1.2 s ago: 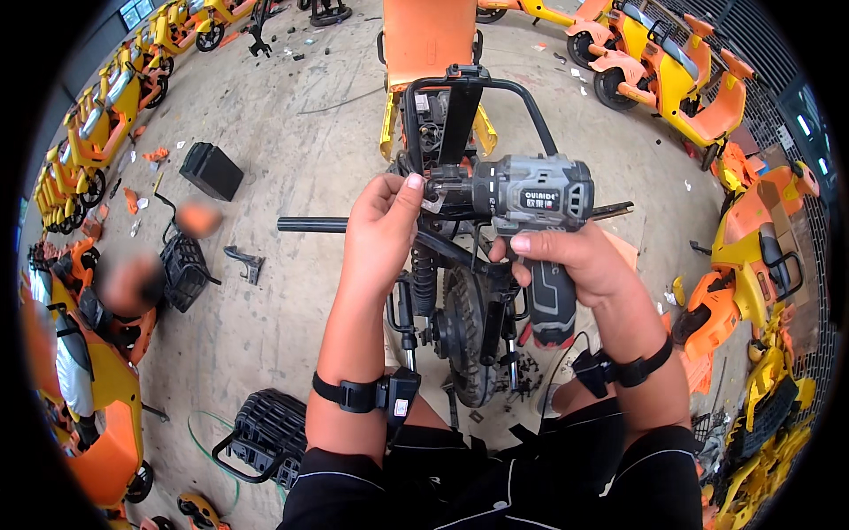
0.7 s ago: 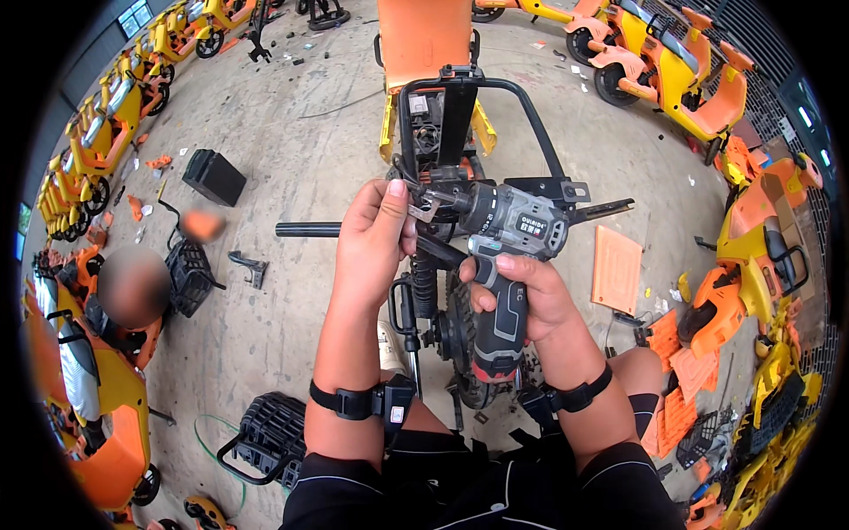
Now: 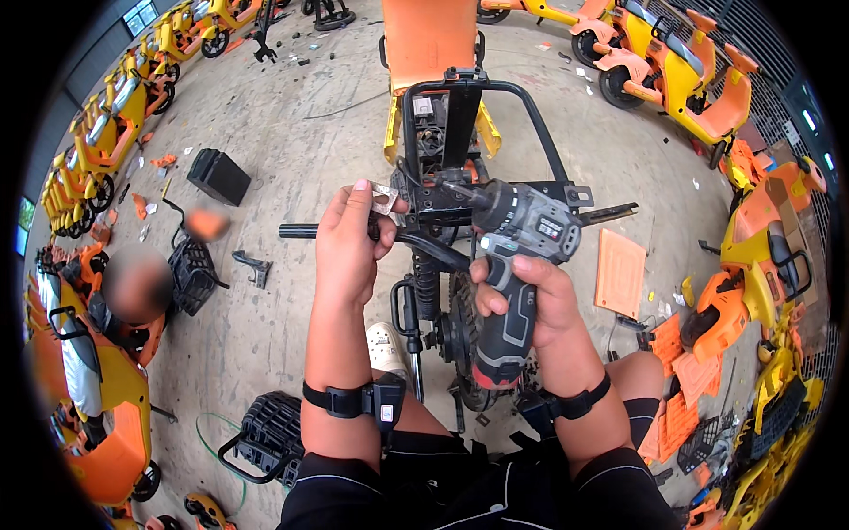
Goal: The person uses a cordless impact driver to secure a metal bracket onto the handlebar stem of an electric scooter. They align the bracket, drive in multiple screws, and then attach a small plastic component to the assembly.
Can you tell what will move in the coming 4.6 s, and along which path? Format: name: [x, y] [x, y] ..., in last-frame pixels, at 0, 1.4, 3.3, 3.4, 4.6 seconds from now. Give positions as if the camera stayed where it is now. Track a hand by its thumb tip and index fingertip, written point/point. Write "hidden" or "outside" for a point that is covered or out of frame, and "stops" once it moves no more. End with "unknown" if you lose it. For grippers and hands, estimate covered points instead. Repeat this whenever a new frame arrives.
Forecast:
grey cordless impact driver: [519, 249] [555, 285] [540, 227] [539, 227] [473, 140]
small silver metal bracket: [383, 199] [412, 204] [426, 205] [426, 205] [437, 204]
left hand: [364, 181]/[380, 196] [401, 203]/[403, 203] [413, 194]/[408, 203] [413, 194]/[408, 203] [421, 192]/[415, 201]
right hand: [521, 255]/[481, 250] [552, 300]/[517, 275] [522, 249]/[507, 228] [521, 249]/[507, 228] [479, 191]/[485, 180]

